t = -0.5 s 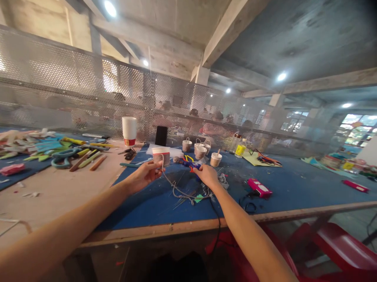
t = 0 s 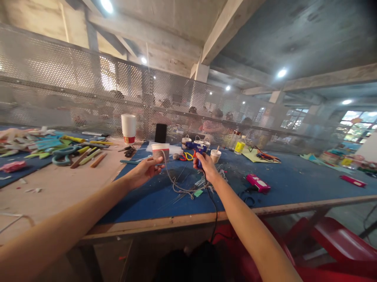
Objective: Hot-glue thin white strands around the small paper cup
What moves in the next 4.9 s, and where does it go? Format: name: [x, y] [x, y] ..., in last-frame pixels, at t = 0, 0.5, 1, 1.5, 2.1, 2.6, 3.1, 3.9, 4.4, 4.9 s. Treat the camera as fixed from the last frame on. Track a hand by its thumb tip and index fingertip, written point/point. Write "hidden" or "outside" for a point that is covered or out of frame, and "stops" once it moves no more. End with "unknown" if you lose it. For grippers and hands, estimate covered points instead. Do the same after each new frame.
blue hot glue gun: [199, 150] [198, 150] [188, 157] [185, 159] stops
right hand: [197, 153]/[196, 156] [194, 153]/[191, 153] [182, 162]/[181, 166] [179, 166]/[180, 168] [178, 168]/[179, 167] [177, 168]/[179, 166] [178, 168]/[180, 166] stops

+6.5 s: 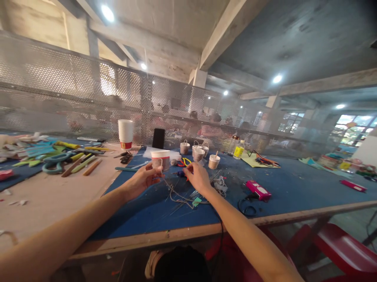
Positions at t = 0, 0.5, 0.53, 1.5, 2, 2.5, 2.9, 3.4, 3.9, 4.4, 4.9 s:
blue hot glue gun: [185, 173] [194, 176] [194, 176] [194, 176] [194, 176] [194, 176] [194, 176] [194, 176] [194, 176] [194, 176] [189, 175]
thin white strand: [172, 190] [173, 186] [174, 186] [181, 187] [181, 187] [181, 187] [181, 188] [179, 188] [177, 188] [171, 193] [171, 189]
left hand: [163, 169]/[163, 165] [163, 168]/[165, 163] [163, 168]/[165, 163] [166, 170]/[170, 164] [165, 170]/[170, 164] [167, 172]/[171, 165] [168, 172]/[172, 165] [165, 170]/[170, 167] [165, 169]/[169, 166] [160, 164]/[162, 164] [160, 166]/[162, 163]
right hand: [183, 170]/[187, 170] [166, 167]/[167, 169] [168, 166]/[168, 168] [176, 161]/[176, 165] [176, 162]/[177, 166] [176, 162]/[177, 166] [176, 162]/[178, 167] [173, 163]/[172, 167] [170, 165]/[170, 169] [158, 182]/[162, 184] [190, 175]/[195, 176]

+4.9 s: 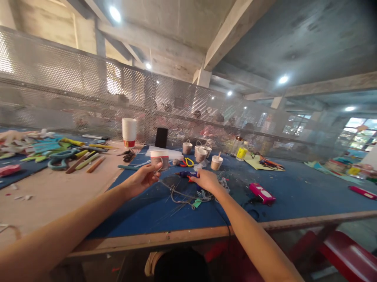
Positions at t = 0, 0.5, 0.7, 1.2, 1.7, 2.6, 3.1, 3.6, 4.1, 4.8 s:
blue hot glue gun: [191, 175] [195, 159] [197, 156] [192, 163] [187, 167] stops
right hand: [192, 176]/[197, 177] [194, 162]/[197, 166] [195, 161]/[194, 164] [185, 169]/[184, 172] [182, 173]/[182, 174] [181, 174]/[183, 172] [182, 174]/[184, 172] [182, 173]/[184, 170] stops

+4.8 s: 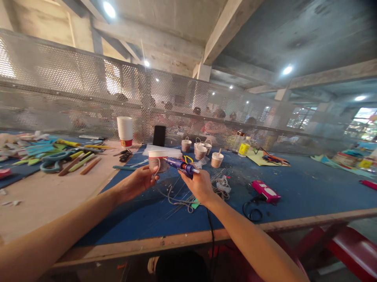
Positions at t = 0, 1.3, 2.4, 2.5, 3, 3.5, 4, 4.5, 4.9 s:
left hand: [160, 169]/[160, 167] [159, 168]/[162, 165] [161, 169]/[167, 163] [162, 169]/[168, 164] [163, 170]/[169, 167] stops
right hand: [180, 172]/[184, 169] [187, 175]/[196, 182] [168, 168]/[171, 166] [167, 167]/[169, 166] [167, 165]/[170, 167] [169, 164]/[172, 166] stops

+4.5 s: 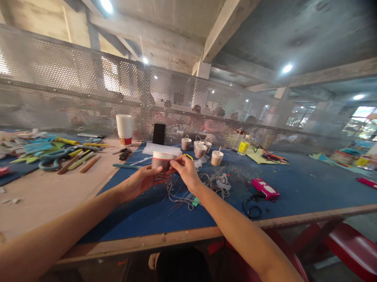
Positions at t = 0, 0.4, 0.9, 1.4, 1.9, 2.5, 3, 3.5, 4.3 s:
small paper cup with red band: [162, 162] [162, 162] [163, 163] [162, 162] [162, 164] [161, 164] [153, 159] stops
blue hot glue gun: hidden hidden hidden hidden hidden hidden [192, 176] [187, 172] [192, 150]
left hand: [163, 168]/[171, 166] [163, 168]/[171, 166] [163, 168]/[172, 167] [163, 168]/[171, 166] [166, 170]/[171, 167] [165, 170]/[170, 167] [156, 163]/[161, 162] [155, 166]/[159, 161] [155, 167]/[161, 161]
right hand: [170, 161]/[174, 163] [170, 161]/[175, 163] [171, 162]/[175, 163] [171, 161]/[174, 162] [168, 161]/[173, 165] [168, 162]/[172, 164] [157, 178]/[159, 179] [188, 173]/[195, 175] [187, 157]/[187, 162]

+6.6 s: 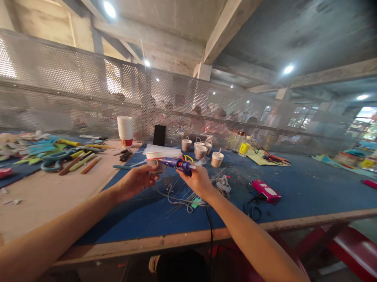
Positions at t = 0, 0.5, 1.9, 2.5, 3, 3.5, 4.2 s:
blue hot glue gun: [182, 164] [181, 164] [182, 164] [183, 164] [187, 156] hidden hidden
left hand: [157, 169]/[160, 166] [157, 168]/[160, 166] [157, 168]/[161, 164] [156, 168]/[161, 163] [156, 166]/[161, 163] [156, 167]/[162, 163] [161, 168]/[166, 160]
right hand: [178, 171]/[180, 167] [178, 170]/[181, 167] [181, 170]/[182, 166] [181, 169]/[183, 166] [183, 163]/[183, 165] unknown

